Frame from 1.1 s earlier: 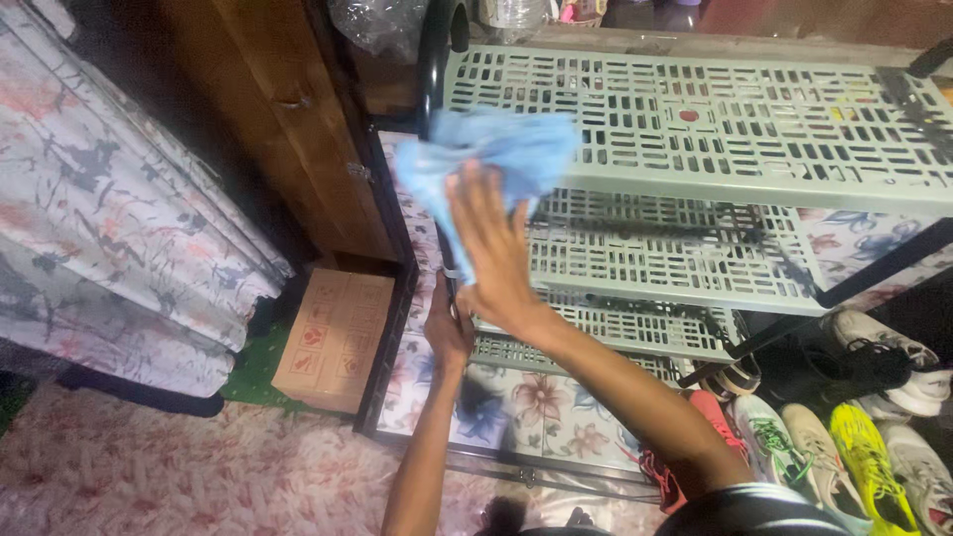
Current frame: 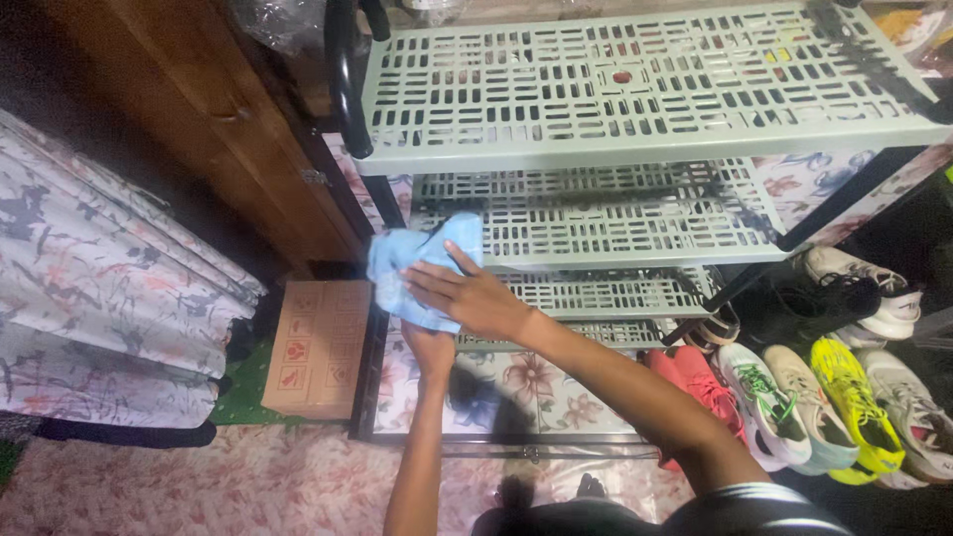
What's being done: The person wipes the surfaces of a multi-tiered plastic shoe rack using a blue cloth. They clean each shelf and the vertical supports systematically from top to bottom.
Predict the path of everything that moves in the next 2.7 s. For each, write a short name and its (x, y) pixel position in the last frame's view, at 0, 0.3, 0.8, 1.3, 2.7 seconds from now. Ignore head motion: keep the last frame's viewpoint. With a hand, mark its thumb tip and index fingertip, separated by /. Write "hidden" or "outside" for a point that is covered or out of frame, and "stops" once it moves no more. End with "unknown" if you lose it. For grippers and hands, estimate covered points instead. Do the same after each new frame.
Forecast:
blue cleaning cloth: (424, 268) (432, 275) (441, 317) (473, 364) (594, 374)
left hand: (447, 304)/(421, 286) (450, 315)/(426, 302) (442, 345)/(425, 331) (463, 376)/(460, 365) (577, 387)/(576, 368)
right hand: (448, 306)/(408, 288) (455, 319)/(423, 299) (453, 353)/(427, 333) (484, 407)/(468, 374) (626, 386)/(615, 380)

